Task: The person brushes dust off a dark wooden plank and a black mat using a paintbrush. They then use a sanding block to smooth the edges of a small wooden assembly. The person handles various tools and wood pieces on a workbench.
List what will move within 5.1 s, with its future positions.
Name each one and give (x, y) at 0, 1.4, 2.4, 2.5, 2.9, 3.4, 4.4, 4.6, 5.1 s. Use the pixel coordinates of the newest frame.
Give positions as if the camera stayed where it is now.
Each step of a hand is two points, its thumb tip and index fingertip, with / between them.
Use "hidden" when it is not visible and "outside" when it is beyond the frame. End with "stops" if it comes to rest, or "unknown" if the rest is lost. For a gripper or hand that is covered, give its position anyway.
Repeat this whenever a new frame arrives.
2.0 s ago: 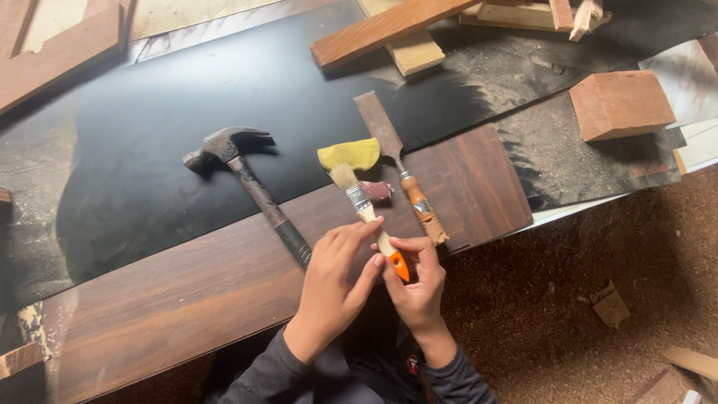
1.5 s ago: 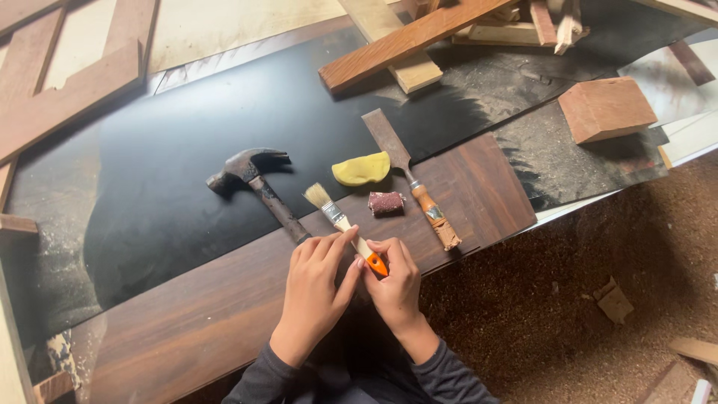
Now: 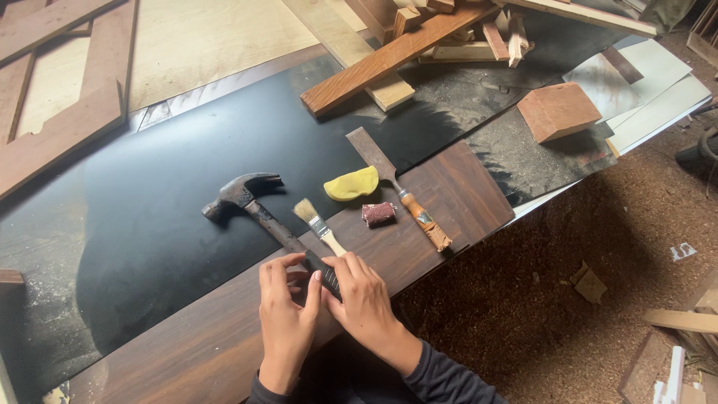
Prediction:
claw hammer: (276, 230) (417, 181) (490, 161) (496, 158) (506, 150) stops
wood-handled chisel: (398, 189) (398, 189) (398, 189) (398, 189) (398, 189) (398, 189) (425, 189) (446, 180) (474, 171)
left hand: (318, 273)/(301, 257) (441, 263)/(433, 217) (527, 249)/(518, 205) (529, 247)/(521, 203) (519, 246)/(511, 205) (470, 239)/(462, 210) (465, 249)/(455, 216) (468, 252)/(460, 217) (458, 249)/(452, 218)
right hand: (320, 289)/(326, 258) (449, 243)/(458, 217) (507, 212)/(514, 189) (510, 209)/(518, 188) (517, 200)/(528, 179) (457, 222)/(461, 194) (443, 227)/(446, 197) (458, 218)/(463, 192) (478, 211)/(487, 187)

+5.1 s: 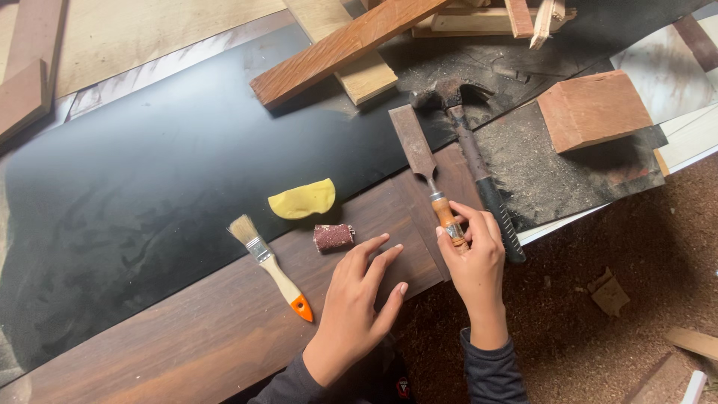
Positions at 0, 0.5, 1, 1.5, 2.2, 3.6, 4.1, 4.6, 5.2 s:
paintbrush with orange-tipped handle: (271, 267) (271, 267) (271, 267) (271, 267) (271, 267) (390, 225) (387, 229) (386, 235) (400, 216)
yellow sponge: (303, 200) (303, 200) (303, 200) (308, 200) (362, 127) stops
left hand: (401, 287)/(396, 248) (377, 284)/(366, 246) (325, 263)/(306, 228) (330, 265)/(309, 227) (316, 277)/(305, 244) (408, 256)/(399, 236) (408, 261)/(402, 230) (409, 260)/(402, 228) (411, 267)/(400, 231)
right hand: (440, 230)/(453, 203) (408, 234)/(427, 203) (320, 248)/(309, 199) (328, 211)/(323, 195) (348, 207)/(364, 159) (413, 271)/(417, 245) (399, 264)/(407, 238) (401, 263)/(406, 239) (395, 258)/(406, 237)

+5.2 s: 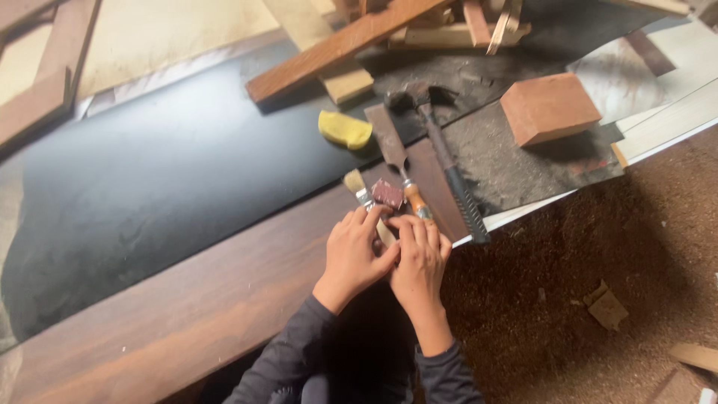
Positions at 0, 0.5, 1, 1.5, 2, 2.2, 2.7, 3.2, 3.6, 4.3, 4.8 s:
left hand: (398, 243)/(389, 211) (391, 220)/(387, 197) (391, 216)/(390, 193) (399, 201)/(394, 178) (417, 204)/(411, 174) (423, 194)/(414, 173) outside outside outside outside outside
right hand: (385, 236)/(395, 217) (389, 236)/(393, 208) (395, 238)/(396, 208) (401, 198)/(410, 182) (421, 201)/(427, 175) (425, 205)/(428, 182) outside outside outside outside outside

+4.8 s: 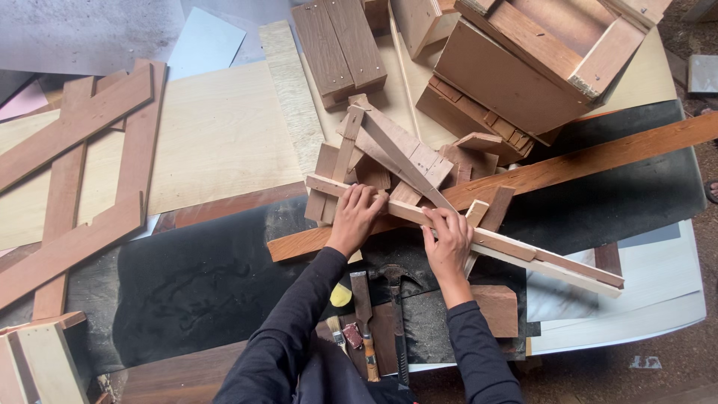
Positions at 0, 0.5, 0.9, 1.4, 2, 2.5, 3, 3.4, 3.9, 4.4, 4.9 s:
long frame of wooden strips: (444, 226) (443, 238) stops
small nailed wooden assembly: (398, 147) (398, 147) (398, 147) (397, 148) (412, 140) (471, 146) (495, 201) (478, 205) stops
left hand: (375, 208)/(385, 193) (382, 236)/(378, 214) (383, 240)/(377, 206) (383, 239)/(378, 207) (380, 237)/(376, 216) (381, 237)/(377, 216) (380, 236)/(375, 215) (379, 236)/(373, 211) stops
right hand: (422, 227)/(425, 209) (419, 240)/(419, 224) (431, 194)/(443, 184) (425, 177)/(448, 175) (440, 173)/(459, 157) (515, 185)/(524, 172) (550, 224)/(543, 215) (531, 222)/(525, 213) (527, 227)/(522, 220) (528, 224)/(521, 219) (521, 223)/(521, 225)

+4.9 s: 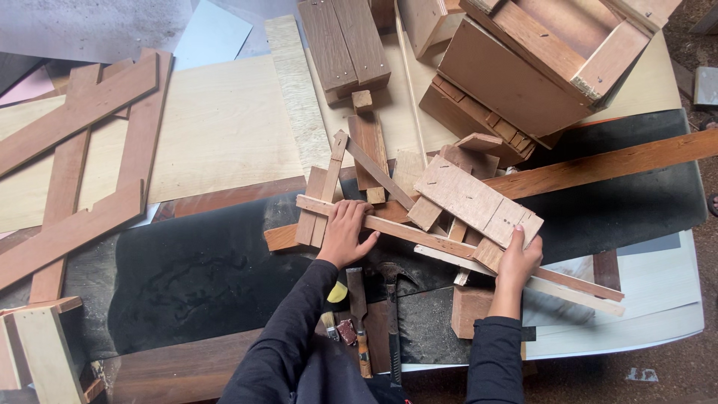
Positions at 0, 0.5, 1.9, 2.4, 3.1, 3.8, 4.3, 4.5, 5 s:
long frame of wooden strips: (439, 242) (438, 244) (423, 218) stops
small nailed wooden assembly: (478, 204) (476, 205) (366, 243) (327, 294) (191, 350) (149, 340) (155, 329) stops
left hand: (378, 233)/(368, 207) (381, 233)/(370, 208) (317, 260)/(316, 242) (270, 318)/(274, 294) (144, 385)/(153, 356) (117, 375)/(125, 360) (127, 361)/(125, 349) (129, 364)/(128, 351) (132, 363)/(111, 342)
right hand: (519, 227)/(520, 229) (512, 226)/(528, 228) (417, 265)/(431, 244) (382, 322)/(393, 295) (235, 371)/(249, 338) (177, 341)/(190, 317) (183, 325)/(199, 303) (183, 326)/(198, 309) (185, 324)/(193, 302)

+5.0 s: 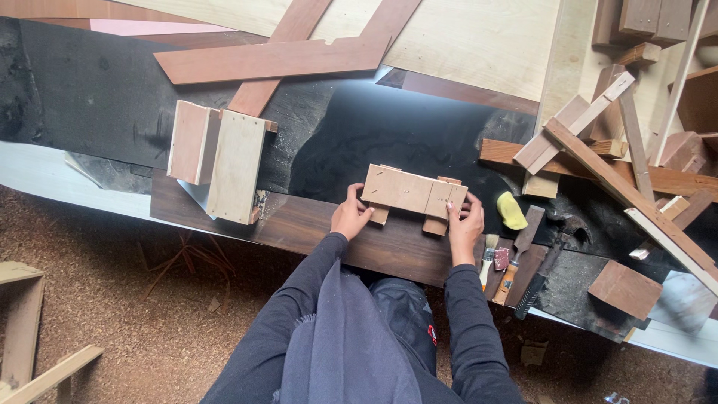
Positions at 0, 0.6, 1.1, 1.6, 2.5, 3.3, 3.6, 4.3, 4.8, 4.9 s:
maroon sanding block: (501, 258) (501, 258) (501, 258) (501, 258) (501, 258) (501, 258) (495, 254) (481, 245) (475, 247) (473, 247)
small nailed wooden assembly: (414, 192) (408, 188) (407, 193) (400, 190) (395, 196) stops
left hand: (374, 206)/(360, 179) (375, 198)/(360, 161) (379, 204)/(359, 169) (376, 201)/(359, 167) (370, 209)/(352, 178) (368, 209)/(350, 180) (368, 210)/(350, 181) (382, 211)/(362, 184) (452, 273)/(462, 256) (459, 273)/(471, 260)
right hand: (447, 199)/(467, 186) (440, 197)/(445, 174) (440, 204)/(444, 182) (432, 205)/(438, 184) (422, 209)/(424, 192) (418, 210)/(429, 196) (448, 240)/(462, 229) (471, 254)/(476, 251) stops

